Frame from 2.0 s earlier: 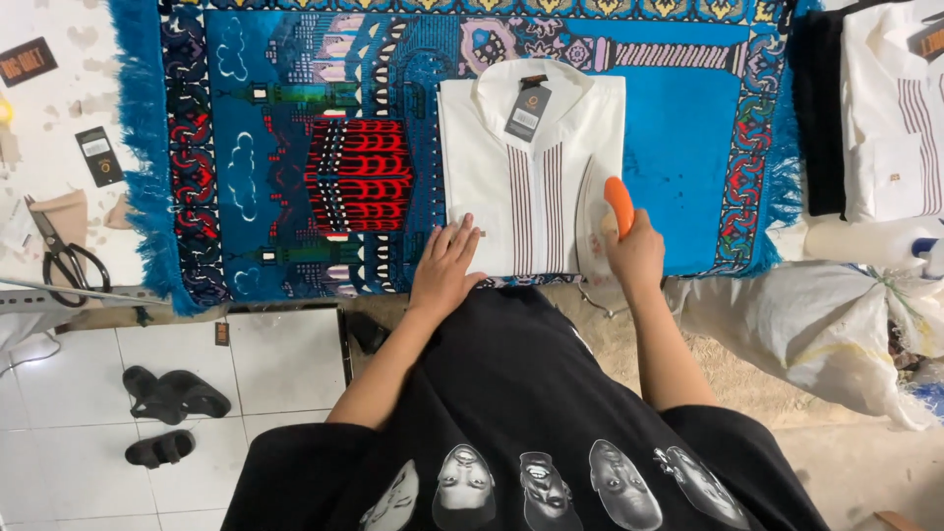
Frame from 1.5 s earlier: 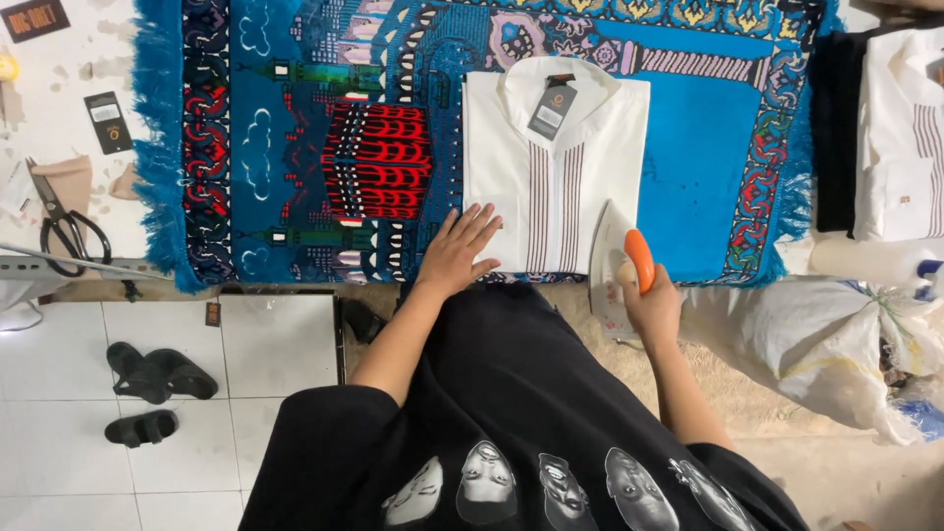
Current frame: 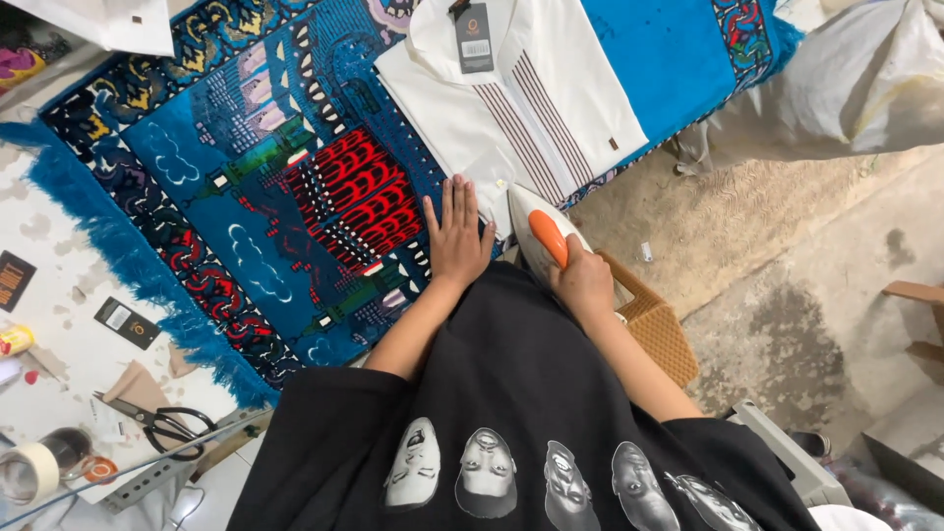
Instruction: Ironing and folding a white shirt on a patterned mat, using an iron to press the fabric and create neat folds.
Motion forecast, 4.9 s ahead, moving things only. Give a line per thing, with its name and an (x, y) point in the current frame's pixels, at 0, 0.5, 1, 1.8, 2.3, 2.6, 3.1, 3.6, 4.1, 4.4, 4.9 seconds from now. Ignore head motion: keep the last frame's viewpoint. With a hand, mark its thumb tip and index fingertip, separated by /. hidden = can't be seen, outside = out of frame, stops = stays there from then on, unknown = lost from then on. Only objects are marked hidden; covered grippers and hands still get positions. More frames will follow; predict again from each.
white iron with orange handle: (543, 236) (546, 242) (536, 241) (527, 202) (541, 200) (623, 228) outside outside outside stops
folded white shirt with stripes: (509, 103) (509, 103) (509, 103) (509, 103) (509, 103) (509, 103) (509, 103) (509, 103) (514, 101) (506, 104) (525, 92)
left hand: (493, 221)/(470, 181) (493, 221)/(471, 181) (489, 222)/(470, 180) (488, 222)/(481, 189) (485, 221)/(476, 193) (480, 220)/(463, 186) (462, 203)/(444, 199) (469, 195)/(454, 193) (478, 187)/(459, 192) (473, 187)/(453, 193) (483, 168)/(472, 165)
right hand: (556, 269)/(568, 252) (558, 277)/(569, 261) (549, 272)/(559, 257) (547, 235)/(559, 218) (558, 228)/(572, 210) (631, 247)/(644, 240) (746, 39)/(764, 19) (698, 20)/outside (726, 55)/outside outside outside

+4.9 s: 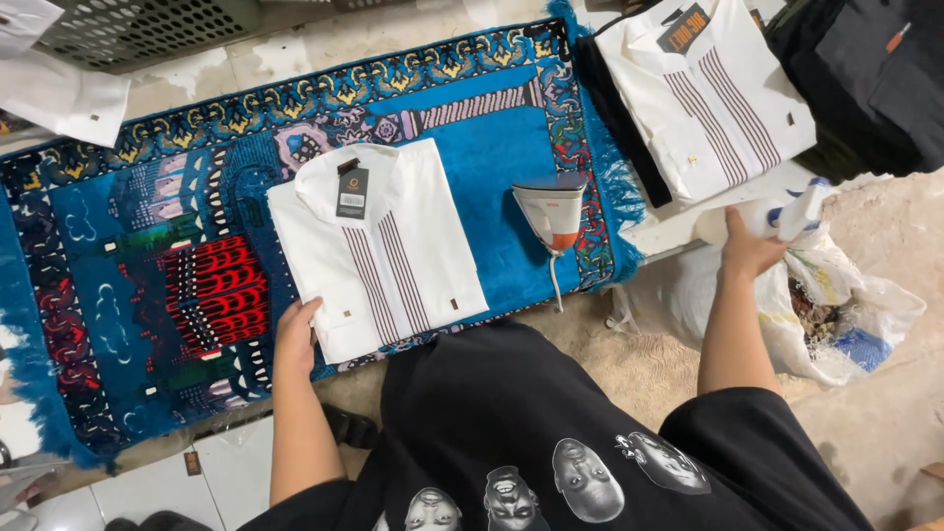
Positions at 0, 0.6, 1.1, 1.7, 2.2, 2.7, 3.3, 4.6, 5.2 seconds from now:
folded white shirt with stripes: (375, 248) (376, 252) (371, 255) (382, 268) (403, 320) (405, 285) (482, 252) (679, 127) (689, 121)
left hand: (318, 299)/(319, 293) (334, 306)/(316, 281) (341, 313)/(330, 282) (314, 307)/(338, 294) (341, 286)/(374, 278) (317, 237)/(367, 233) (368, 79)/(455, 92) (656, 57)/(652, 38) (663, 45)/(662, 19)
right hand: (731, 201)/(800, 234) (551, 310)/(554, 306) (410, 314)/(379, 315) (369, 335)/(394, 320) (409, 393)/(429, 372) (422, 437)/(454, 379) (524, 406)/(578, 351) (695, 190)/(756, 187) (712, 178)/(786, 166)

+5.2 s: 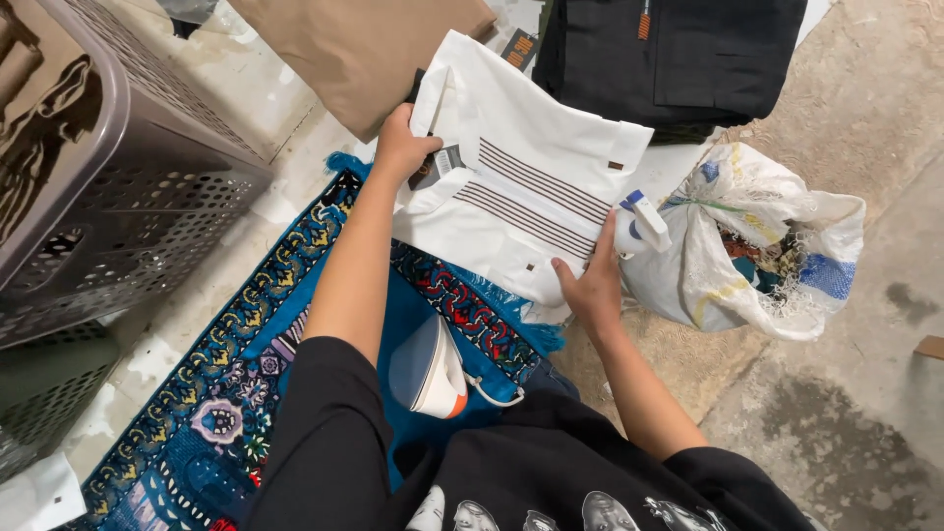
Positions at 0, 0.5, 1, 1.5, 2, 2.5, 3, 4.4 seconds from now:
folded white shirt with stripes: (516, 184) (517, 181) (479, 187) (471, 186) (473, 165) stops
left hand: (441, 144)/(427, 118) (443, 139)/(408, 123) (423, 131)/(386, 96) (487, 136)/(468, 87) (359, 167)/(339, 133) (286, 455)/(266, 438) outside outside
right hand: (555, 256)/(616, 204) (564, 252)/(602, 223) (519, 269)/(559, 246) (533, 215)/(568, 166) (506, 254)/(529, 205) (495, 294)/(491, 254) (512, 429)/(534, 431) outside/(15, 522)

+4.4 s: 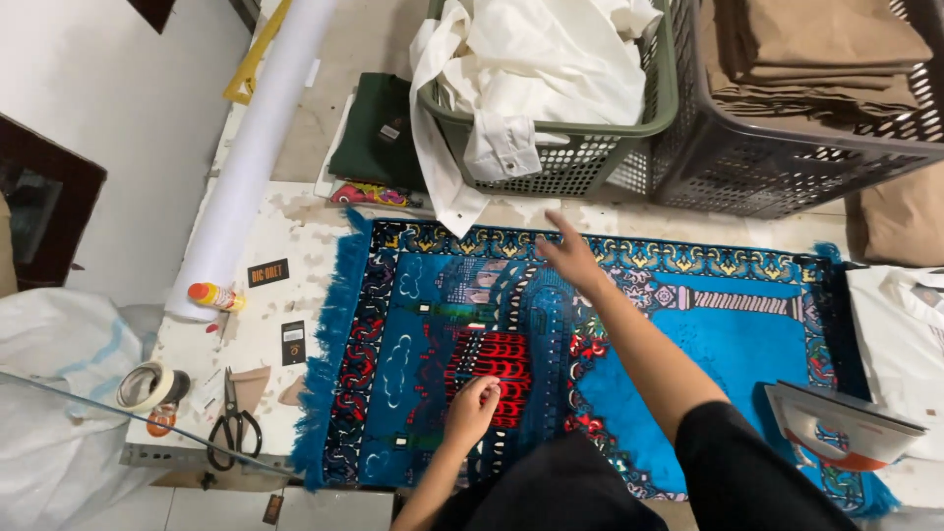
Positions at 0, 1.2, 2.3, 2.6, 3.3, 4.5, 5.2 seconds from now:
loose white shirt with stripes: (524, 74) (507, 48) (493, 253) (494, 348) (573, 406) (577, 472) (528, 471)
left hand: (498, 387)/(500, 380) (476, 342)/(487, 339) (519, 506)/(551, 492) (511, 412)/(524, 417) (475, 362)/(479, 336) outside outside
right hand: (536, 240)/(546, 211) (493, 120)/(495, 151) (578, 284)/(517, 288) (532, 358)/(528, 342) (694, 425)/(662, 415) outside/(732, 516) outside/(730, 496)

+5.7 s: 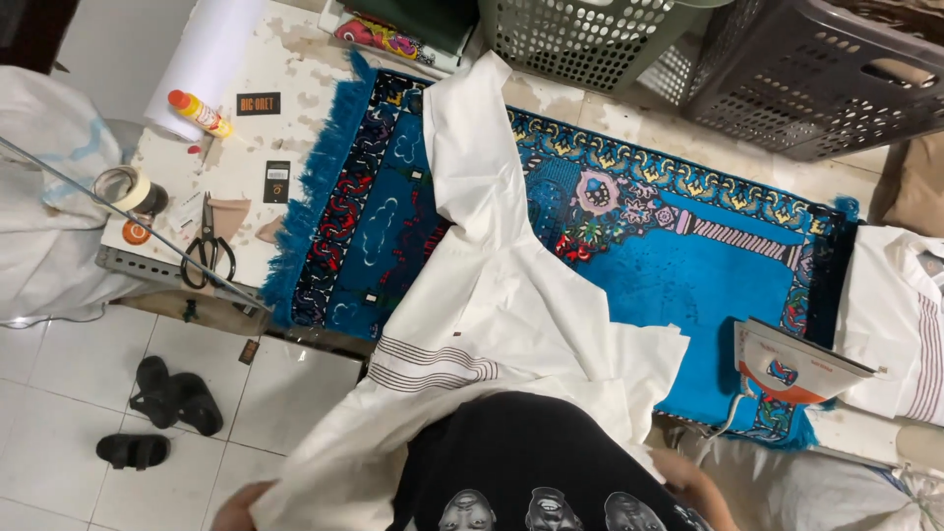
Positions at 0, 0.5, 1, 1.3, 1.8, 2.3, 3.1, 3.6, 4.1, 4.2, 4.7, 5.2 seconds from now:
loose white shirt with stripes: (494, 332) (523, 163) (553, 176) (537, 176) (521, 229) (519, 241) (514, 216) (556, 76) (530, 185) (530, 191) (535, 196) (526, 214)
left hand: (259, 468)/(262, 471) (360, 87)/(279, 32) (466, 242)/(442, 234) (353, 199)/(330, 179) (378, 299)/(351, 302) (290, 259)/(297, 246) (307, 162)/(311, 156) (194, 3)/(202, 8) (371, 222)/(346, 216) (379, 282)/(346, 240) (363, 188)/(348, 202) (354, 342)/(359, 335)
right hand: (647, 450)/(643, 461) (729, 241)/(725, 223) (633, 293)/(670, 291) (678, 318)/(689, 321) (635, 356)/(634, 371) (676, 376)/(681, 355) (685, 283)/(669, 276) (822, 215)/(822, 198) (671, 328)/(687, 342) (672, 341)/(691, 358) (683, 354)/(697, 370) (681, 354)/(694, 371)

